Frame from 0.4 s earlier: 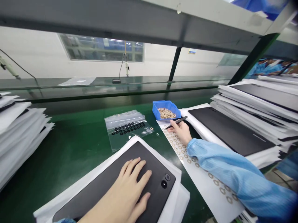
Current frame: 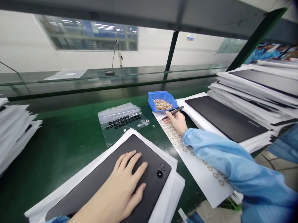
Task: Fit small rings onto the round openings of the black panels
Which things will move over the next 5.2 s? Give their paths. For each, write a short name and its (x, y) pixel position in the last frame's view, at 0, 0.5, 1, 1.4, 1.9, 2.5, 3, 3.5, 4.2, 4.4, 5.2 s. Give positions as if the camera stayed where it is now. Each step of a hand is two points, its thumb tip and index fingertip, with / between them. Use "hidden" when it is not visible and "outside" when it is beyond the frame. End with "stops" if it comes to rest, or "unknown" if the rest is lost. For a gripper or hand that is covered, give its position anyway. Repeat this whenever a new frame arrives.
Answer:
black tweezers: (173, 113) (172, 113) (170, 142) (171, 143) (171, 143) (171, 144) (171, 144) (179, 150) (181, 151) (182, 149) (161, 92)
left hand: (138, 180)/(148, 166) (138, 180)/(148, 165) (142, 181)/(152, 166) (151, 188)/(169, 174) (151, 188)/(170, 173) (151, 188)/(168, 175) (151, 187)/(167, 176) (155, 185)/(166, 168) (156, 183)/(162, 170) (156, 183)/(161, 169) (158, 187)/(161, 173)
right hand: (165, 111)/(168, 114) (165, 112)/(164, 116) (164, 140)/(167, 148) (165, 141)/(166, 149) (165, 142)/(166, 149) (165, 142)/(166, 149) (164, 142)/(167, 149) (171, 152)/(169, 156) (172, 156)/(172, 159) (177, 149)/(175, 158) (154, 94)/(154, 97)

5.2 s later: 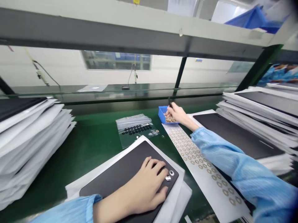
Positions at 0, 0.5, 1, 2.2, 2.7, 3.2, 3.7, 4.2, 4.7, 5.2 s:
black tweezers: (170, 107) (127, 127) (126, 129) (122, 132) (128, 123) (180, 161) (178, 167) (190, 151) (190, 161) (189, 161)
left hand: (166, 188)/(170, 177) (139, 146)/(134, 138) (139, 145)/(133, 140) (138, 145)/(134, 138) (137, 144)/(132, 140) (156, 175)/(160, 166) (158, 183)/(165, 175) (163, 184)/(173, 173) (161, 185)/(172, 180) (162, 186)/(172, 180)
right hand: (165, 108)/(164, 111) (124, 129)/(124, 126) (124, 130)/(124, 128) (121, 133)/(121, 131) (127, 126)/(129, 127) (174, 171)/(176, 174) (173, 172)/(178, 172) (183, 143)/(179, 160) (174, 162)/(180, 166) (174, 163)/(179, 167)

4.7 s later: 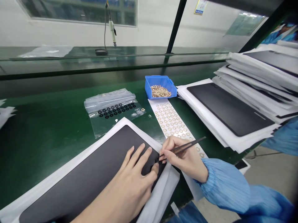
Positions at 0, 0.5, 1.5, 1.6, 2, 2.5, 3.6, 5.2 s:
black tweezers: (182, 149) (179, 148) (178, 147) (178, 147) (177, 145) (176, 143) (142, 93) hidden
black panel with white foam sheet: (100, 186) (100, 186) (100, 186) (100, 186) (100, 186) (100, 186) (100, 186) (138, 155)
small black ring: (158, 160) (157, 160) (157, 160) (157, 160) (157, 160) (158, 163) (157, 164) (175, 149)
left hand: (145, 177)/(157, 168) (145, 178)/(157, 168) (144, 178)/(158, 168) (145, 178)/(158, 168) (145, 177)/(158, 167) (145, 178)/(160, 170) (148, 182)/(163, 172) (100, 145)/(96, 146)
right hand: (162, 151)/(168, 155) (161, 152)/(166, 156) (160, 152)/(168, 157) (161, 153)/(168, 157) (161, 154)/(164, 155) (160, 153)/(164, 154) (127, 103)/(135, 106) unknown

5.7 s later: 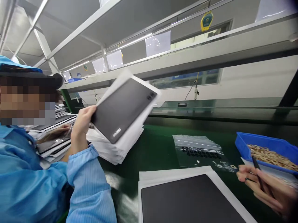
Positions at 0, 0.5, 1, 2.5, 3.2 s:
black tweezers: hidden (252, 187) outside (279, 173) outside
black panel with white foam sheet: (123, 108) (111, 120) hidden hidden hidden
left hand: (101, 105)/(103, 108) (100, 113)/(100, 113) (215, 211)/(224, 207) outside outside

